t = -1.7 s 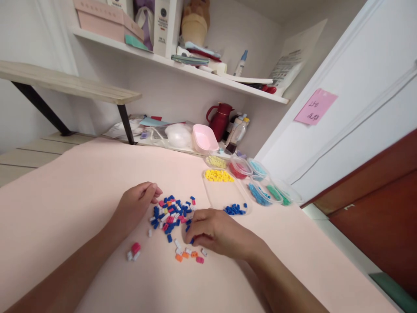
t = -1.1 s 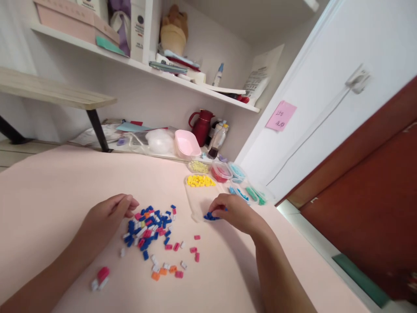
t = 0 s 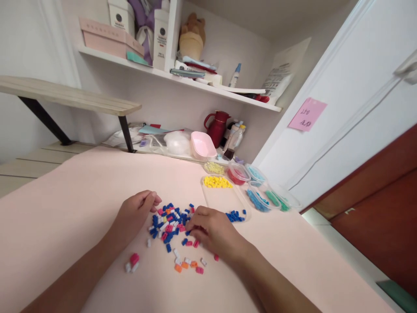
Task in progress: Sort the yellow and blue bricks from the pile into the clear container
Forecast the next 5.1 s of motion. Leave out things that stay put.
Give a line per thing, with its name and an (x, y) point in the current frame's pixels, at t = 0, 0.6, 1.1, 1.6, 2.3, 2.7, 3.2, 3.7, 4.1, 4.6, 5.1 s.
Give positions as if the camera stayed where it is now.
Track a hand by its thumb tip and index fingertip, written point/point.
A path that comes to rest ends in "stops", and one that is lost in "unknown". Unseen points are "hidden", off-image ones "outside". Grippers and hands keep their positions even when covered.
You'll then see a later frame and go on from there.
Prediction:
small blue brick: (188, 232) (233, 214) hidden hidden hidden hidden hidden hidden hidden hidden hidden
small blue brick: (184, 242) (184, 242) (185, 242) (200, 217) (236, 212) hidden hidden hidden hidden hidden hidden
small pink brick: hidden hidden hidden hidden hidden hidden hidden (238, 213) (237, 213) (235, 212) (206, 198)
right hand: (195, 232)/(188, 233) (231, 203)/(223, 203) (184, 245)/(185, 241) (205, 219)/(202, 219) (239, 195)/(229, 195) (242, 210)/(245, 213) (238, 218)/(239, 216) (241, 215)/(241, 218) (237, 217)/(237, 216) (237, 215)/(234, 215) (241, 192)/(235, 197)

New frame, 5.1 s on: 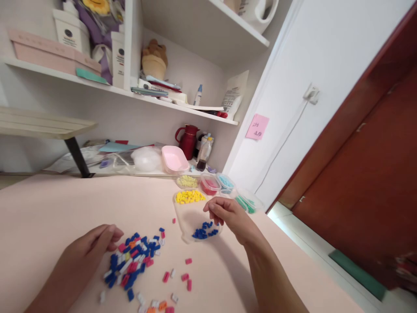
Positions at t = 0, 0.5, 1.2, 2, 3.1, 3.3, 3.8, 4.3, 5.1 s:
small pink brick: (174, 221) (174, 216) (169, 237) hidden hidden hidden hidden hidden hidden
small blue brick: (162, 230) (162, 230) (162, 230) (162, 230) (162, 230) (162, 230) (173, 239) (176, 236) hidden
right hand: (209, 208)/(204, 215) (178, 220)/(173, 210) (184, 222)/(176, 223) (171, 266)/(168, 271) (175, 254)/(161, 260) (178, 233)/(162, 225) (177, 240)/(170, 239) (184, 232)/(178, 234) (162, 265)/(142, 262)

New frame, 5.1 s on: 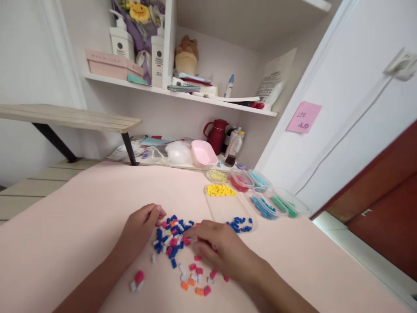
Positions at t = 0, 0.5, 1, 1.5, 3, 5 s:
small blue brick: (174, 263) (174, 263) (180, 253) (241, 217) hidden hidden
right hand: (200, 244)/(183, 238) (198, 244)/(180, 236) (189, 250)/(180, 252) (237, 209)/(231, 213) (201, 243)/(190, 228) (245, 211)/(233, 205)

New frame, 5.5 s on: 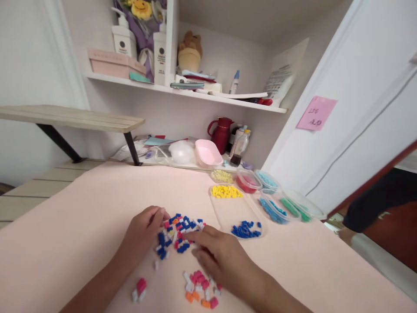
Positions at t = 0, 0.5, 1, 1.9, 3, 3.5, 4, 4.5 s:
bunch of blue bricks: (183, 248) (183, 248) (198, 249) (238, 248) hidden hidden hidden hidden
small blue brick: hidden hidden hidden hidden (203, 238) (218, 235) (235, 232) (234, 215)
right hand: (201, 252)/(184, 239) (205, 255)/(189, 246) (208, 254)/(195, 250) (239, 254)/(240, 265) (212, 247)/(197, 234) (222, 230)/(214, 231) (233, 219)/(221, 216) (202, 247)/(191, 233)

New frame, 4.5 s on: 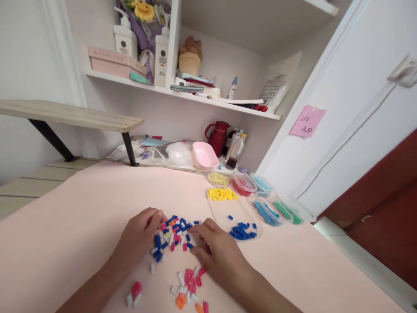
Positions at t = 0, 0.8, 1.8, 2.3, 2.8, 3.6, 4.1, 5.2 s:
right hand: (198, 249)/(188, 234) (204, 246)/(198, 246) (247, 212)/(232, 208) (216, 230)/(210, 227) (230, 269)/(209, 230) (212, 238)/(202, 212) (195, 248)/(185, 250) (194, 256)/(179, 251)

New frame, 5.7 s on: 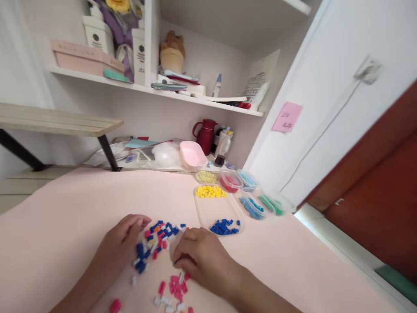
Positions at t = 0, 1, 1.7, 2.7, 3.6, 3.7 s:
right hand: (180, 260)/(177, 263) (181, 255)/(161, 244) (182, 259)/(171, 263) (252, 212)/(238, 208) (190, 248)/(173, 244) (171, 267)/(155, 253)

